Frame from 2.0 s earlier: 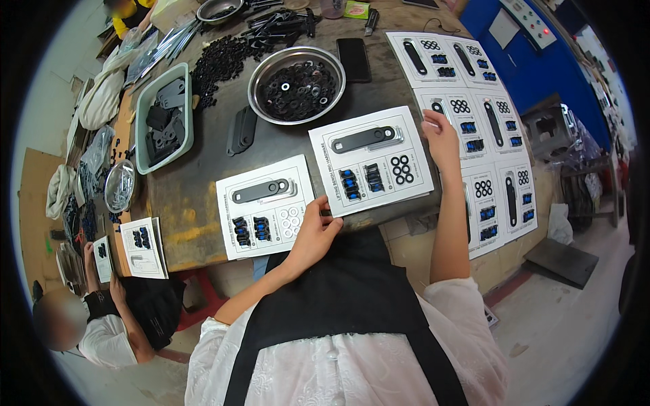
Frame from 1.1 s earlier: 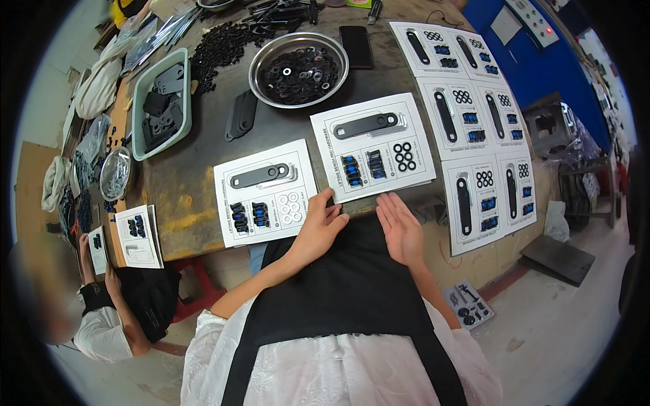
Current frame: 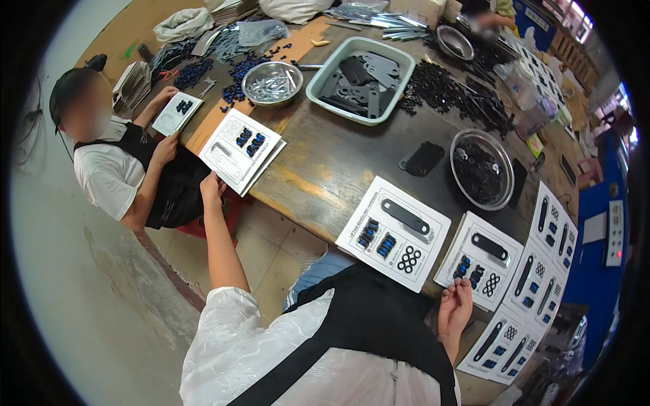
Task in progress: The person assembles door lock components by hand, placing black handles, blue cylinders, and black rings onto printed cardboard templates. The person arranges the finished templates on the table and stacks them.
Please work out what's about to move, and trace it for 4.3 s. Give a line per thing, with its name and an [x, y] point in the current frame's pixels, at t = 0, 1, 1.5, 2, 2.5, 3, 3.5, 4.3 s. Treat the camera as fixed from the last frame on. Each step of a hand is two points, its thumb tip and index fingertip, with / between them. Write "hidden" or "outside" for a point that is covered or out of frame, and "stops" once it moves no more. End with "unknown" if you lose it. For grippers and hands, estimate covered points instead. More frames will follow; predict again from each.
cardboard template with blue bolts: [240, 150] [248, 152] [235, 156] [247, 152] [295, 175] [300, 181] [302, 183] [312, 191]
left hand: [213, 169]/[216, 169] [215, 129]/[217, 130] [210, 135]/[212, 134] [212, 136]/[216, 131] [253, 154]/[259, 144] [256, 159]/[263, 149] [260, 162]/[266, 154] [266, 168]/[271, 157]
right hand: [460, 287]/[463, 281] [364, 227]/[356, 226] [252, 174]/[248, 176] [268, 178]/[264, 171] [332, 202]/[326, 197] [328, 210]/[323, 208] [328, 211]/[325, 207] [417, 181]/[416, 164]

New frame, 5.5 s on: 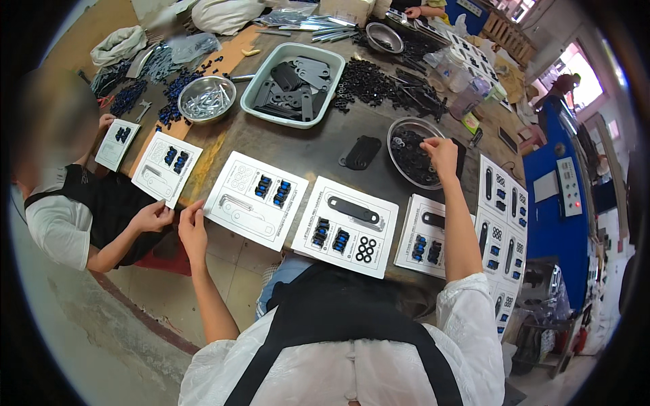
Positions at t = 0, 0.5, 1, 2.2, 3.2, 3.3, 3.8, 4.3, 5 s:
handful of black rings: [424, 145] [246, 175] [247, 175] [243, 179] [245, 175] [246, 174] [246, 167] [243, 175] [245, 180]
left hand: [200, 210]/[203, 203] [201, 206]/[204, 199] [218, 204]/[222, 195] [230, 193]/[234, 185] [237, 179]/[239, 168] [245, 175]/[244, 162] [248, 166]/[247, 163] [239, 163]/[239, 162] [238, 173]/[239, 169]
right hand: [422, 145]/[426, 142] [254, 175]/[251, 170] [251, 168]/[250, 160] [253, 196]/[252, 193] [257, 163]/[251, 165] [267, 148]/[254, 154] [259, 158]/[246, 159] [257, 154]/[256, 160] [257, 174]/[255, 173]

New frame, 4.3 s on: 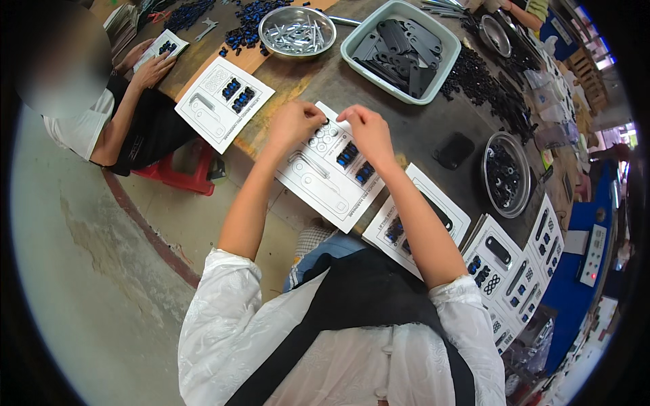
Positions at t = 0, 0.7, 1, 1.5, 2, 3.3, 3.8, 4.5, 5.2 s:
flat black handle: hidden hidden hidden hidden hidden [447, 143] [307, 193] hidden hidden
flat black handle: hidden hidden hidden hidden hidden [485, 174] [446, 164] [328, 198] [312, 186]
left hand: [320, 117]/[318, 115] [318, 130]/[319, 125] [302, 134]/[304, 131] [320, 140]/[325, 136] [374, 174]/[380, 167] [430, 145]/[430, 138] [299, 171]/[300, 170] [319, 187]/[316, 188] [297, 185]/[293, 174]
right hand: [347, 115]/[342, 121] [340, 137]/[337, 135] [455, 110]/[449, 107] [463, 151]/[461, 148] [438, 158]/[448, 147] [490, 167]/[486, 168] [454, 163]/[453, 166] [333, 210]/[340, 195] [320, 197]/[327, 181]

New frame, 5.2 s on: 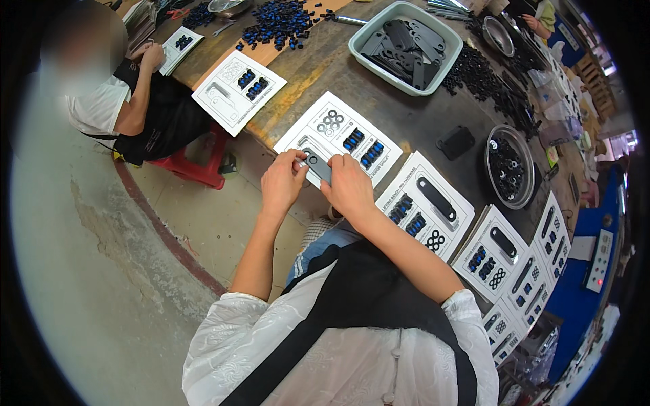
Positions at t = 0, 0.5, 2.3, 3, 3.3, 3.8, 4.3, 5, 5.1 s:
left hand: [305, 168]/[302, 158] [292, 157]/[290, 153] [234, 162]/[233, 160] [221, 124]/[220, 122] [236, 74]/[237, 70] [230, 74]/[232, 72] [235, 71]/[237, 68] [228, 78]/[232, 73] [226, 77]/[228, 73]
right hand: [326, 181]/[334, 165] [354, 161]/[363, 142] [245, 73]/[247, 69] [243, 63]/[244, 59] [257, 48]/[248, 49] [255, 66]/[251, 71] [256, 67]/[251, 69] [251, 71]/[244, 74] [252, 73]/[245, 76]

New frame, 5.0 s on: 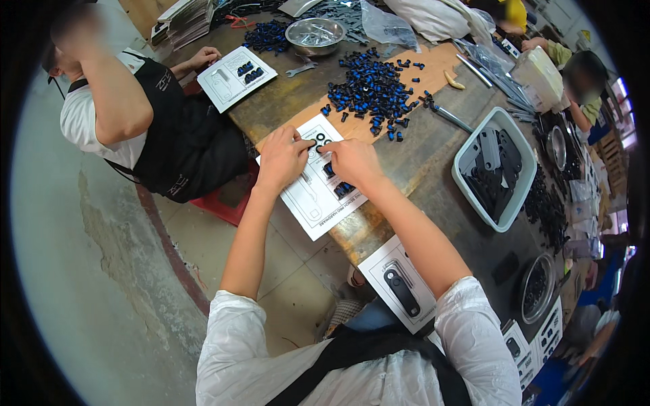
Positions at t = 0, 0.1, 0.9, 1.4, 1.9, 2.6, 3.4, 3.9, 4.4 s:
left hand: [304, 150]/[310, 143] [303, 148]/[306, 142] [301, 133]/[298, 127] [305, 143]/[300, 140] [300, 141]/[298, 140] [300, 152]/[299, 147] [338, 167]/[343, 163] [305, 156]/[309, 148] [307, 142]/[319, 133]
right hand: [335, 151]/[324, 150] [336, 153]/[325, 151] [324, 135]/[312, 141] [319, 144]/[320, 145] [320, 149]/[320, 152] [321, 160]/[315, 158] [471, 215]/[462, 204] [546, 297]/[545, 281] [535, 289]/[540, 279]

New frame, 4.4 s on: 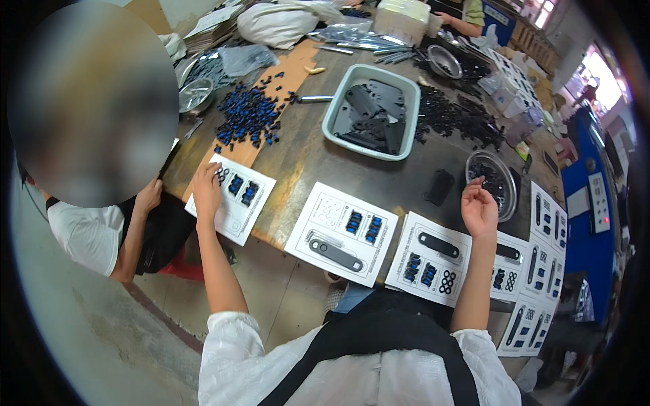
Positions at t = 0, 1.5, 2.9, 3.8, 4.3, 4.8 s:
flat black handle: hidden hidden [208, 226] [217, 214] hidden hidden
flat black handle: hidden hidden [330, 215] [263, 228] [224, 215] [224, 213]
left hand: [215, 177]/[221, 166] [232, 198]/[239, 187] [208, 229]/[204, 220] [245, 222]/[248, 219] [215, 211]/[212, 211] [205, 210]/[204, 206]
right hand: [481, 189]/[481, 176] [444, 190]/[450, 190] [329, 210]/[330, 214] [271, 227]/[270, 229] [234, 227]/[237, 215] [235, 224]/[239, 210]

